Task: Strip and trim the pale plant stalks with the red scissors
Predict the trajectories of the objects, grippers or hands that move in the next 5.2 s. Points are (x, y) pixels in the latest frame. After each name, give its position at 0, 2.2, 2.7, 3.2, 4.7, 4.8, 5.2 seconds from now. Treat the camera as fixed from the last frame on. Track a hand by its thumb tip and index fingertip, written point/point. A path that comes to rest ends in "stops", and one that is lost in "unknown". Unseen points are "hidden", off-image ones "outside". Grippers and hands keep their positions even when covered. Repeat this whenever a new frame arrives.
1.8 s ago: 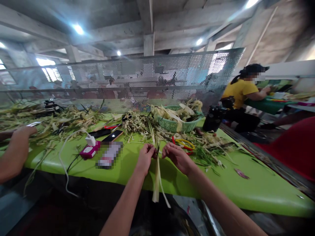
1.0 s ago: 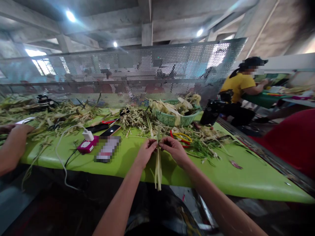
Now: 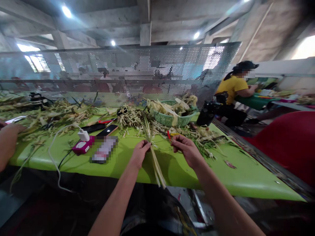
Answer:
bunch of pale plant stalks: (154, 157) (150, 148) (150, 148) (151, 148) (164, 146) (162, 143) (153, 130)
red and yellow handled scissors: (172, 135) (182, 155) (168, 159) hidden (184, 146) stops
left hand: (153, 143)/(151, 145) (144, 139)/(143, 142) (145, 139)/(144, 141) (146, 139)/(145, 141) (140, 139)/(131, 131) (151, 144)/(146, 135) (153, 140)/(155, 146)
right hand: (172, 141)/(173, 143) (181, 150)/(173, 147) (162, 158)/(161, 160) unknown

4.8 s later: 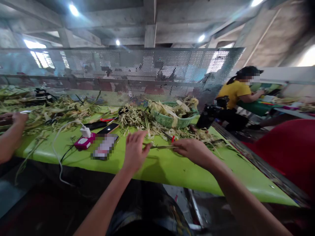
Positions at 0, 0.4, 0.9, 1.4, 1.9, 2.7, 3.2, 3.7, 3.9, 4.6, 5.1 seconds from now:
bunch of pale plant stalks: (161, 143) (153, 130) (157, 132) (160, 134) (153, 134) (152, 136) (151, 139) (149, 138) (148, 137) (154, 139) (152, 140)
left hand: (151, 144)/(146, 134) (153, 140)/(154, 145) (154, 143)/(154, 147) (156, 144)/(156, 148) (151, 140)/(150, 144) (152, 141)/(151, 141) (154, 142)/(151, 147) (150, 140)/(149, 144) (149, 139)/(149, 140) (154, 144)/(157, 146) (150, 145)/(151, 148)

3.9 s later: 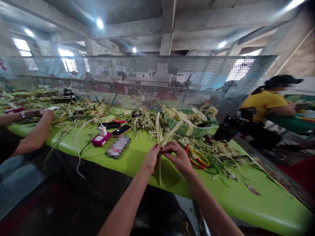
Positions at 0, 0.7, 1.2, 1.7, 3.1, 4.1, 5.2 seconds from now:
bunch of pale plant stalks: (161, 142) (168, 145) (165, 146) (168, 147) (162, 141) (169, 149) (162, 145)
left hand: (163, 144)/(162, 145) (168, 150)/(171, 152) (164, 151)/(164, 154) (166, 151)/(166, 155) unknown
right hand: (164, 151)/(163, 150) (166, 146)/(169, 154) (173, 144)/(173, 146) (182, 141)/(179, 150) (168, 148)/(165, 144) (168, 147)/(167, 147) (164, 153)/(161, 145)

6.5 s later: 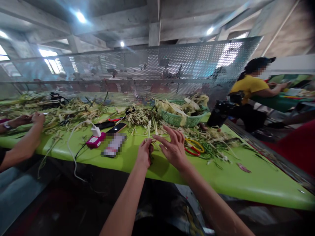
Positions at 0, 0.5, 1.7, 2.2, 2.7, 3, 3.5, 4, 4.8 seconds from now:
bunch of pale plant stalks: (149, 136) (157, 137) (148, 135) (155, 136) (162, 137) (158, 137) (158, 138) stops
left hand: (153, 139)/(151, 141) (159, 141)/(158, 142) (151, 137)/(149, 140) (157, 140)/(158, 143) (167, 146)/(166, 148) (161, 141)/(163, 143) (162, 142)/(162, 148) (161, 143)/(161, 147) (163, 146)/(162, 148)
right hand: (161, 144)/(155, 136) (161, 141)/(160, 142) (158, 143)/(156, 147) (163, 140)/(161, 139) (164, 139)/(164, 139) (166, 137)/(165, 139) (173, 135)/(169, 135) (165, 141)/(165, 142) (162, 143)/(161, 144)

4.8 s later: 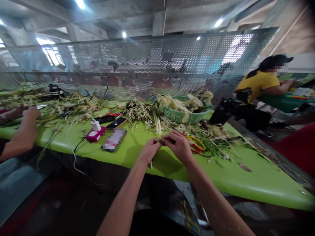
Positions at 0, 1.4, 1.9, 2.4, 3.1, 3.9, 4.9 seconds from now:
bunch of pale plant stalks: (159, 136) (157, 134) (156, 130) (154, 132) (156, 134) (156, 136) (156, 132)
left hand: (164, 143)/(163, 144) (157, 134)/(157, 134) unknown
right hand: (164, 139)/(162, 140) (157, 144)/(158, 146) (154, 139)/(151, 140) (157, 138)/(156, 135) (161, 137)/(160, 137) (157, 132)/(157, 133) (159, 129)/(159, 134)

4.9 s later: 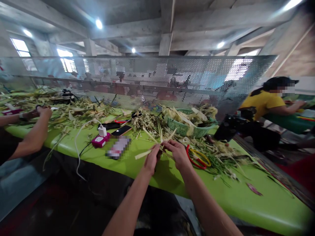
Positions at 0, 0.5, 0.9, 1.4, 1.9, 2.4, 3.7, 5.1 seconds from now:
left hand: (161, 144)/(163, 148) (160, 143)/(159, 150) (157, 143)/(158, 149) (163, 146)/(162, 153) (168, 150)/(166, 154) (169, 153)/(171, 156) (160, 145)/(164, 146) (158, 144)/(156, 145)
right hand: (164, 140)/(164, 146) (165, 145)/(165, 154) (165, 148)/(167, 153) (167, 146)/(166, 149) (167, 145)/(168, 149) (166, 148)/(166, 147) (172, 145)/(171, 146) (163, 151)/(161, 151)

